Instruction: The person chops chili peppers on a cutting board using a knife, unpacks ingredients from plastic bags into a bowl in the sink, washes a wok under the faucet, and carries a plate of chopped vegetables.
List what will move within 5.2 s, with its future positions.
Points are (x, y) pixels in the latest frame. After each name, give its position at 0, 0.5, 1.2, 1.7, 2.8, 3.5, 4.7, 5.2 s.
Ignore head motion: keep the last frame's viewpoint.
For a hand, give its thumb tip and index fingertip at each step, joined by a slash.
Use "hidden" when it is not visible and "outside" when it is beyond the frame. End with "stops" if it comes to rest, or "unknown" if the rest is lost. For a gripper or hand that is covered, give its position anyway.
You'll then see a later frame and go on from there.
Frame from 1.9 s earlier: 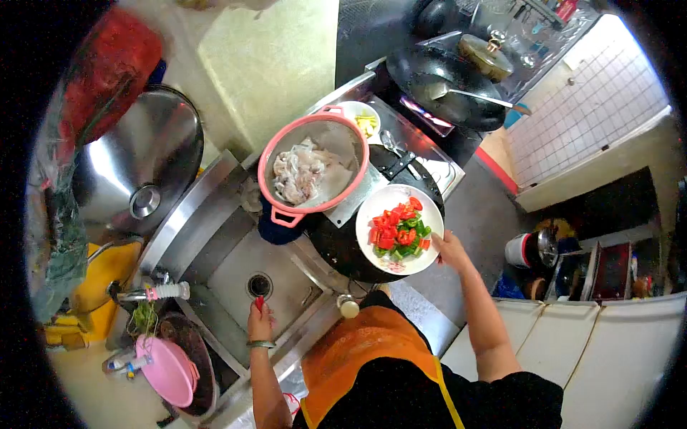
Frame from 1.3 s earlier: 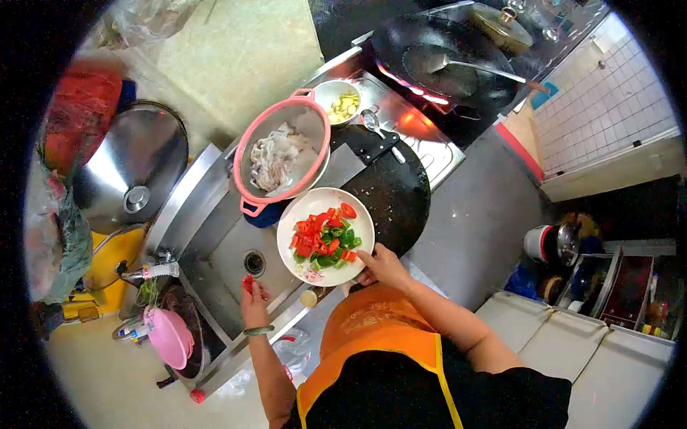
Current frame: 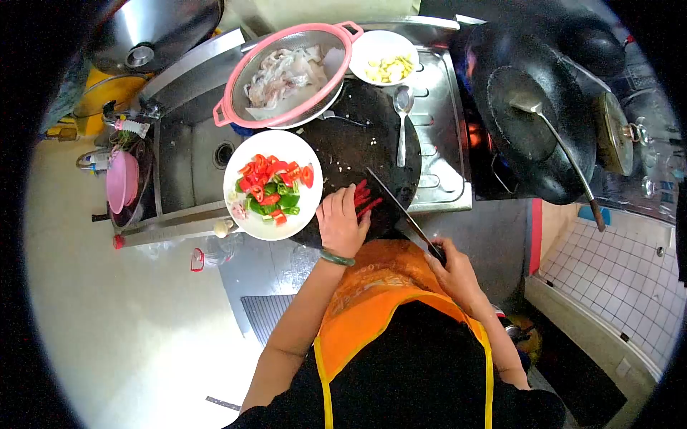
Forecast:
steel cleaver with black handle: (401, 211) (394, 213) (395, 217) (393, 216) (393, 233) (392, 232) (401, 218) (404, 222)
left hand: (365, 214)/(353, 186) (364, 215)/(357, 201) (366, 219)/(366, 212) (366, 219)/(366, 213) (361, 222)/(362, 212) (358, 221)/(360, 212) (359, 224)/(361, 218) (355, 228)/(357, 220)
right hand: (429, 258)/(434, 243) (428, 252)/(428, 236) (423, 254)/(422, 236) (424, 248)/(422, 231) (422, 270)/(425, 250) (419, 267)/(423, 250) (422, 260)/(428, 252) (428, 263)/(431, 250)

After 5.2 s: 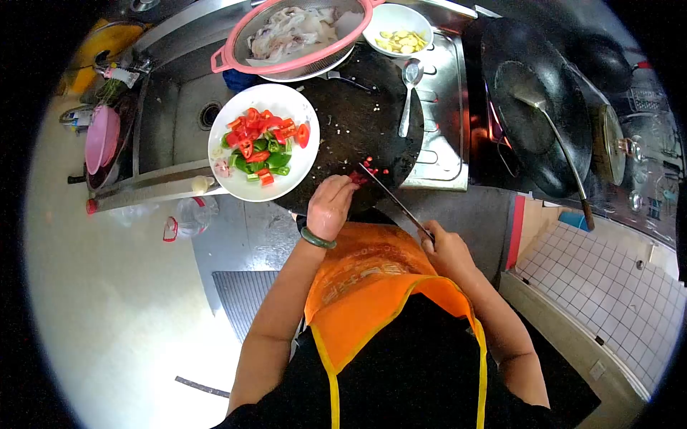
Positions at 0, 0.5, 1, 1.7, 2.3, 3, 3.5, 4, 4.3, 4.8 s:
steel cleaver with black handle: (394, 199) (360, 189) (371, 198) (373, 209) (377, 208) (376, 192) (378, 199) (384, 210) (358, 187) (388, 194)
right hand: (423, 239)/(426, 226) (403, 226)/(405, 211) (409, 230)/(413, 215) (412, 246)/(416, 231) (416, 240)/(417, 226) (405, 224)/(411, 220) (415, 228)/(420, 217) (421, 243)/(425, 233) (395, 220)/(401, 212) (419, 228)/(426, 225)

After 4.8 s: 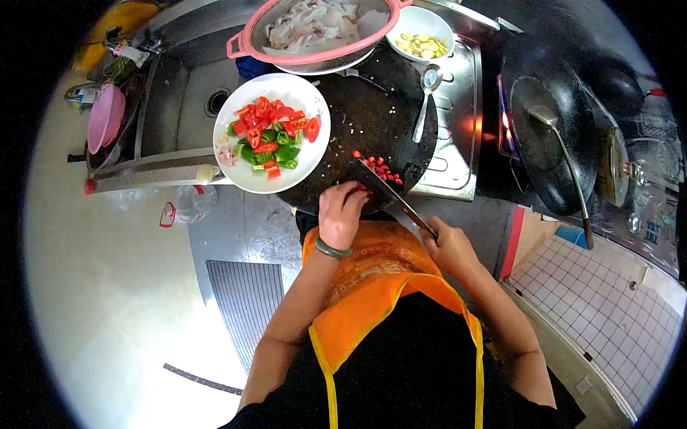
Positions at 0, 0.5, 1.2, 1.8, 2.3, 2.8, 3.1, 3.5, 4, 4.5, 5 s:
steel cleaver with black handle: (396, 197) (397, 206) (371, 204) (390, 210) (382, 216) (370, 208) (373, 207) (383, 202) (380, 211) (376, 206) (375, 216)
left hand: (363, 200)/(362, 191) (356, 203)/(355, 195) (354, 204)/(357, 196) (354, 201)/(356, 193) (346, 208)/(349, 197) (348, 204)/(351, 196) (347, 204)/(349, 197) (349, 203)/(351, 196) (344, 207)/(346, 200) (345, 208)/(347, 201) (342, 213)/(346, 204)
right hand: (425, 234)/(431, 232) (427, 246)/(430, 236) (410, 240)/(413, 228) (426, 238)/(430, 231) (422, 250)/(430, 238) (416, 241)/(419, 229) (419, 238)/(420, 224) (426, 237)/(426, 223) (426, 242)/(432, 230) (417, 227)/(423, 219) (421, 243)/(424, 229)

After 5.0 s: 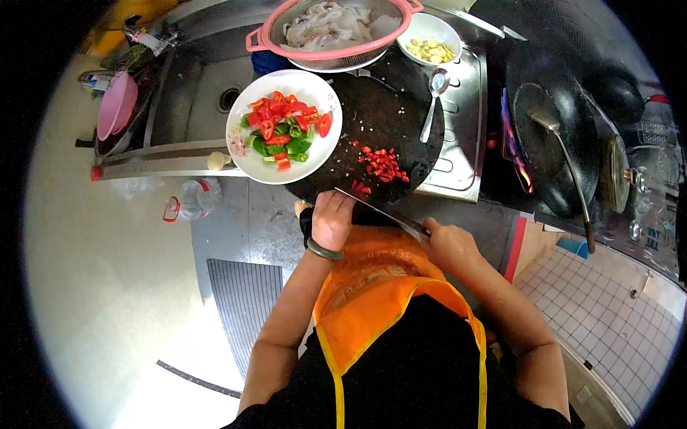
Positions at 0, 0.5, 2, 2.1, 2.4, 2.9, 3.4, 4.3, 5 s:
steel cleaver with black handle: (382, 212) (409, 173) (394, 184) (394, 181) (396, 174) (446, 70) (455, 83) (418, 124) (393, 135)
bunch of small red chili peppers: (377, 171) (375, 165) hidden hidden hidden hidden (422, 45) stops
left hand: (350, 206)/(354, 197) (363, 187)/(367, 173) (413, 162)/(401, 134) (409, 159)/(400, 134) (405, 152)/(401, 129) (466, 35)/(465, 23) (437, 24)/(433, 6) (501, 16)/(477, 11) (214, 86)/(211, 88)
right hand: (427, 239)/(430, 227) (425, 219)/(421, 227) (415, 214)/(408, 232) (409, 212)/(402, 231) (406, 213)/(402, 232) (460, 86)/(448, 104) (465, 100)/(457, 113) (433, 182)/(445, 179) (403, 169)/(410, 169)

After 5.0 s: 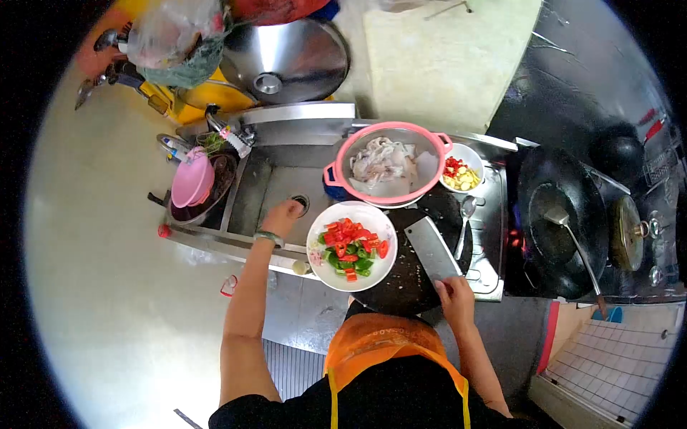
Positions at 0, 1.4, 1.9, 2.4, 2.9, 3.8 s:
steel cleaver with black handle: (434, 252) (444, 265) stops
pink plastic basin: (192, 179) (192, 179) (167, 189) (229, 211) (246, 214) (294, 202)
left hand: (300, 207)/(296, 206) (183, 211)/(183, 211) (147, 200)/(148, 199) (207, 201)/(212, 203) (234, 207)/(233, 210) (279, 224)/(275, 216)
right hand: (440, 284)/(445, 283) (288, 200)/(291, 201) (209, 193)/(217, 198) (264, 188)/(271, 192) (248, 201)/(261, 200) (249, 165)/(256, 166)

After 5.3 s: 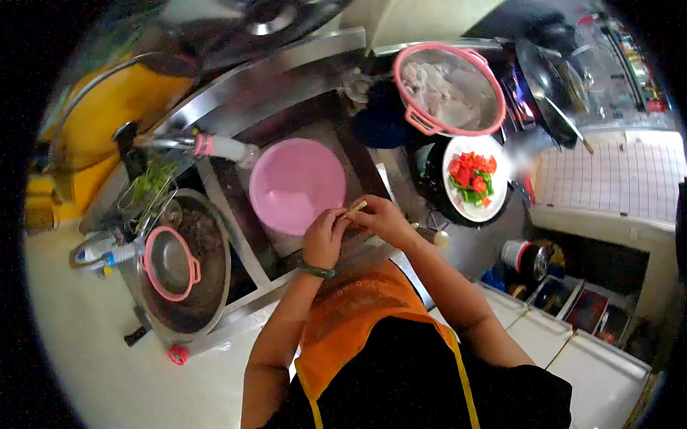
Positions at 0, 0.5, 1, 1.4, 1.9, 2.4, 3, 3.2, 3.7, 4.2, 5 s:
left hand: (344, 219)/(343, 211) (405, 232)/(407, 225) (401, 229)/(403, 222) (410, 223)/(417, 216) (421, 219)/(427, 215) (424, 223)/(433, 219) (369, 221)/(343, 214) (340, 236)/(325, 227) (415, 281)/(400, 276) (441, 278)/(435, 277) (450, 295)/(445, 296)
right hand: (351, 214)/(352, 215) (439, 242)/(439, 229) (431, 248)/(436, 225) (434, 247)/(435, 219) (434, 247)/(437, 222) (444, 254)/(452, 216) (547, 176)/(543, 177) (548, 169)/(546, 170) (547, 130)/(548, 130) (570, 140)/(567, 137) (580, 143)/(576, 139)

